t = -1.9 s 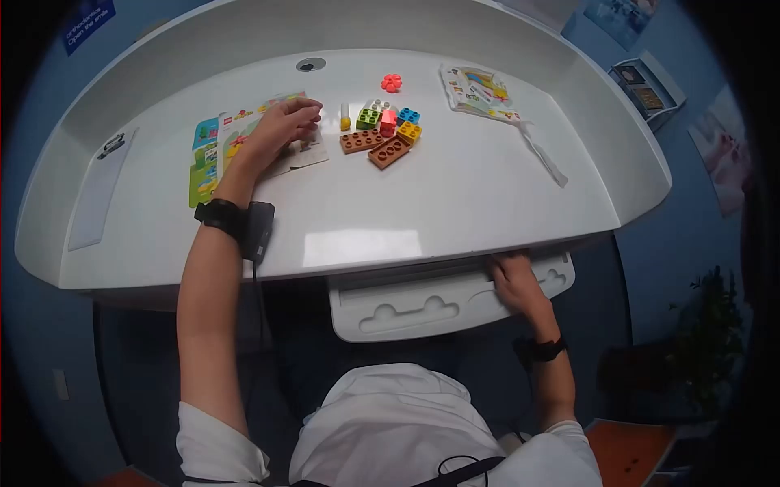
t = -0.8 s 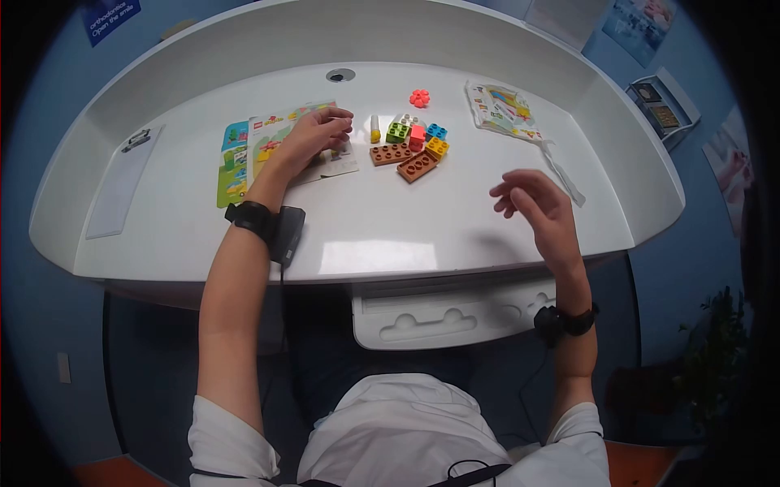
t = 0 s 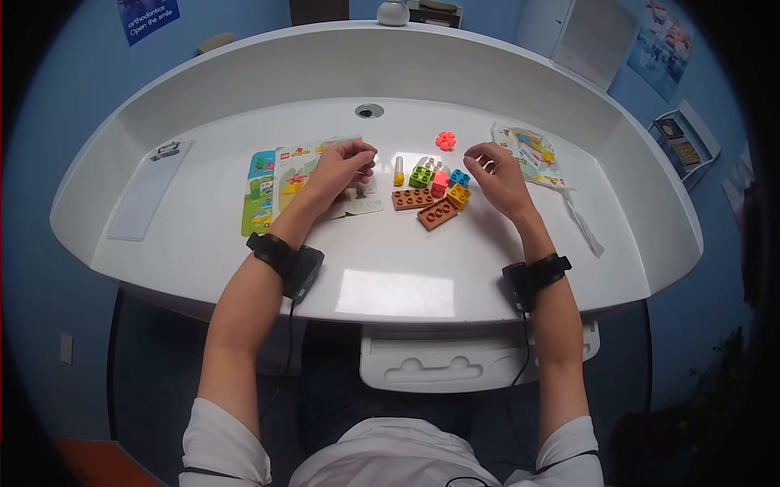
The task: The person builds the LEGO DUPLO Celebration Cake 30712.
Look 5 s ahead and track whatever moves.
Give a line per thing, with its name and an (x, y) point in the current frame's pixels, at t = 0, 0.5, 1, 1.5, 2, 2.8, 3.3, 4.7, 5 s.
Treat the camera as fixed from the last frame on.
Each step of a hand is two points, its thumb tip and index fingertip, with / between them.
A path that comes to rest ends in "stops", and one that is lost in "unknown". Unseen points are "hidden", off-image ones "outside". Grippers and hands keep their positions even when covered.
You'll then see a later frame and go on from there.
left hand: (373, 149)/(377, 151) (379, 154)/(381, 156) (397, 177)/(400, 178) (392, 178)/(397, 177) (391, 170)/(396, 171) (357, 142)/(360, 143) (361, 144)/(364, 144) stops
right hand: (468, 159)/(469, 155) (462, 164)/(463, 162) (433, 225)/(437, 210) (437, 214)/(426, 191) (452, 186)/(452, 182) (475, 161)/(472, 163) stops

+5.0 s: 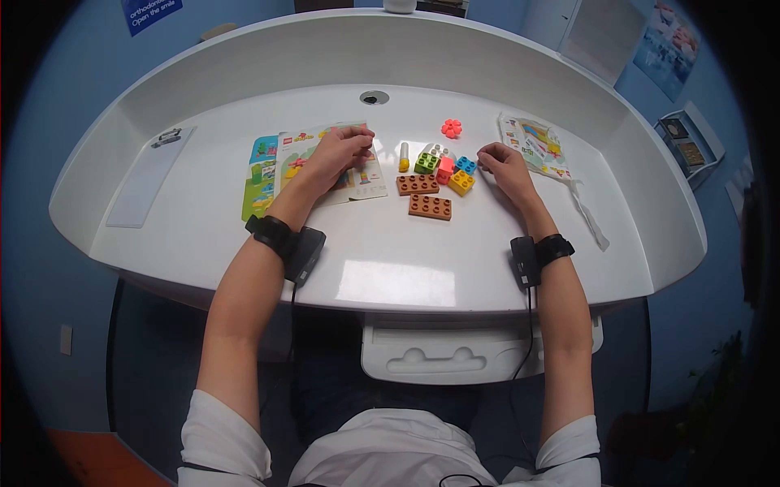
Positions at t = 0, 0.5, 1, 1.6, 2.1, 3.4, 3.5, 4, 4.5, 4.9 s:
blue 2x2 DUPLO brick: (466, 166) (466, 166) (466, 166) (466, 166) (466, 166) (466, 166) (466, 166) (471, 164) (482, 163) (485, 160)
left hand: (371, 133)/(374, 133) (371, 133)/(374, 134) (372, 134)/(375, 134) (372, 133)/(375, 133) (372, 133)/(375, 133) (401, 207)/(411, 192) (401, 211)/(412, 197) (405, 204)/(405, 205) (403, 206)/(405, 205) (402, 209)/(402, 206)

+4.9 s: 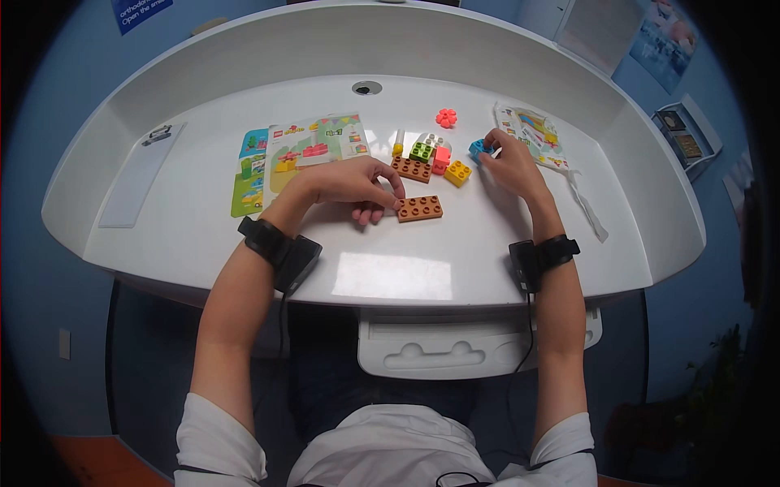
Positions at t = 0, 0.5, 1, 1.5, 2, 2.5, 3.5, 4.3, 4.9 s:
blue 2x2 DUPLO brick: (480, 150) (446, 150) (439, 183) (410, 199) (404, 200) (404, 205) (405, 205) (403, 204) (404, 190)
left hand: (395, 202)/(396, 198) (396, 201)/(395, 199) (395, 200)/(394, 197) (393, 199)/(396, 193) (400, 175)/(396, 190) (404, 182)/(395, 193) (402, 185)/(394, 190) (400, 188)/(397, 191) (399, 174)/(400, 177)
right hand: (481, 154)/(486, 146) (456, 158)/(453, 147) (446, 184)/(443, 177) (426, 203)/(418, 191) (422, 215)/(410, 195) (426, 217)/(413, 197) (443, 210)/(416, 196) (444, 192)/(417, 177) (461, 150)/(459, 143)

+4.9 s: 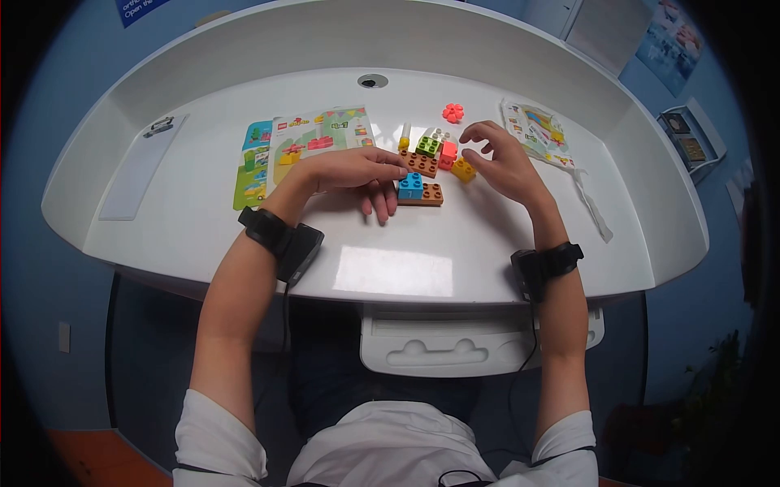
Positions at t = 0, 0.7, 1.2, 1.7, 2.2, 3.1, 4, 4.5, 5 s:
coral pink 2x2 DUPLO brick: (447, 155) (450, 143) (444, 167) (434, 190) stops
right hand: (468, 146)/(466, 139) (458, 162)/(451, 153) (447, 175)/(453, 160) (453, 196)/(441, 181) (465, 208)/(443, 184) (453, 191)/(444, 189) (451, 173)/(435, 163) (445, 176)/(443, 169) (443, 172)/(443, 166)

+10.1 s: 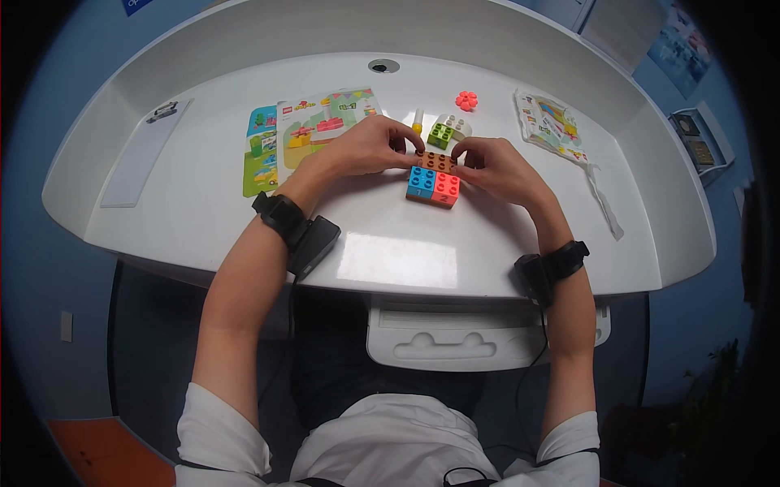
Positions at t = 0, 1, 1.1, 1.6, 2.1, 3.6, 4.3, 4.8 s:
right hand: (454, 167)/(457, 159) (458, 162)/(464, 155) (459, 163)/(464, 155) (460, 166)/(466, 158) (459, 178)/(466, 168) (454, 185)/(465, 171) (457, 175)/(463, 164) (457, 176)/(461, 165)

